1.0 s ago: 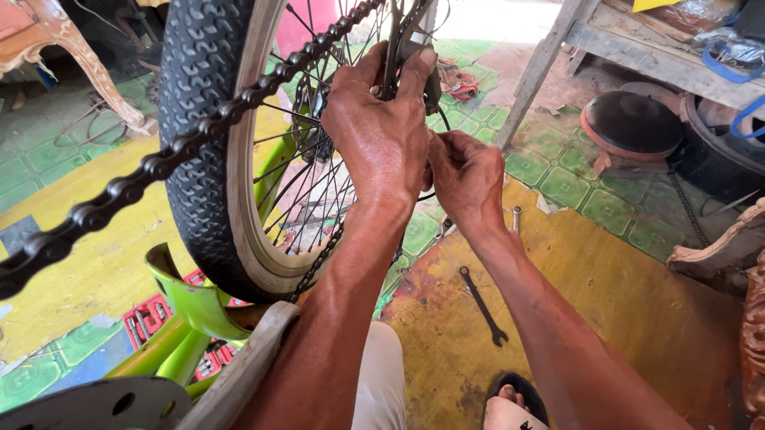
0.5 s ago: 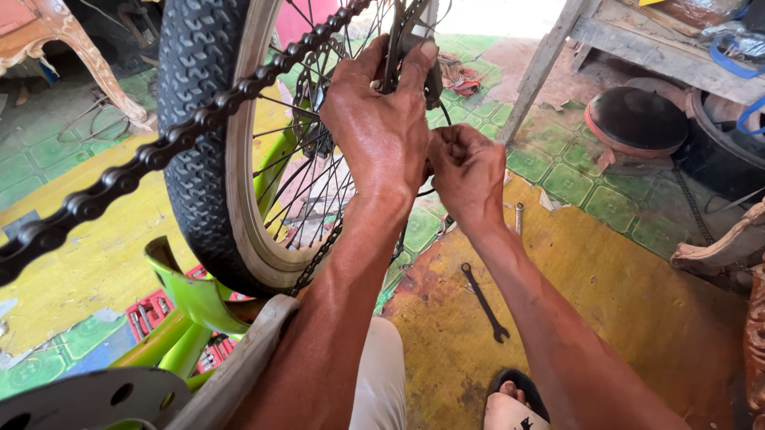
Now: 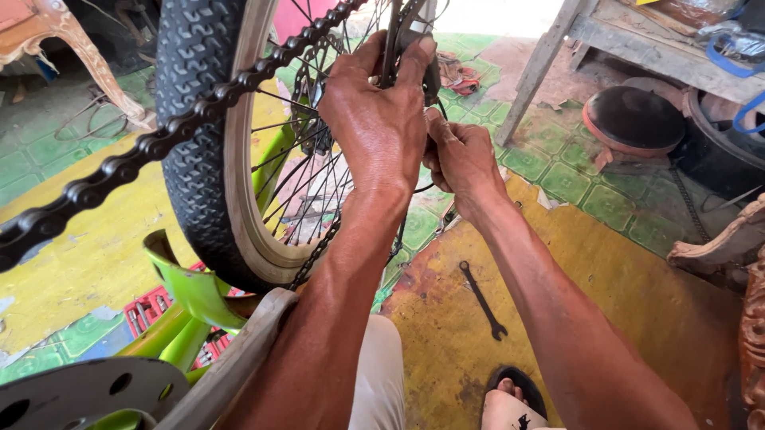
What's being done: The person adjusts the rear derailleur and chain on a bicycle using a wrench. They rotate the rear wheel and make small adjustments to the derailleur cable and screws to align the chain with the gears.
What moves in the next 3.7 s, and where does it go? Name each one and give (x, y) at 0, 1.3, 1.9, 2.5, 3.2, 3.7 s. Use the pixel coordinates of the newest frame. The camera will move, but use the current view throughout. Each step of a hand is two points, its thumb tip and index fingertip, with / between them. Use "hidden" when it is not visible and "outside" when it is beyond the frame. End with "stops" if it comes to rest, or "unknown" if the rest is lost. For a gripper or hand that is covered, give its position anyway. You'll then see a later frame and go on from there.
black rear derailleur: (421, 66) (424, 65) (424, 71) (417, 74) (415, 74) (413, 81)
left hand: (424, 43)/(394, 36) (426, 44)/(397, 40) (423, 54)/(399, 60) (397, 64)/(380, 55) (386, 62)/(375, 49) (379, 62)/(381, 66)
right hand: (435, 109)/(428, 150) (438, 114)/(431, 136) (495, 173)/(486, 182) (488, 296)/(496, 290) (512, 279)/(510, 255) (465, 273)/(472, 251)

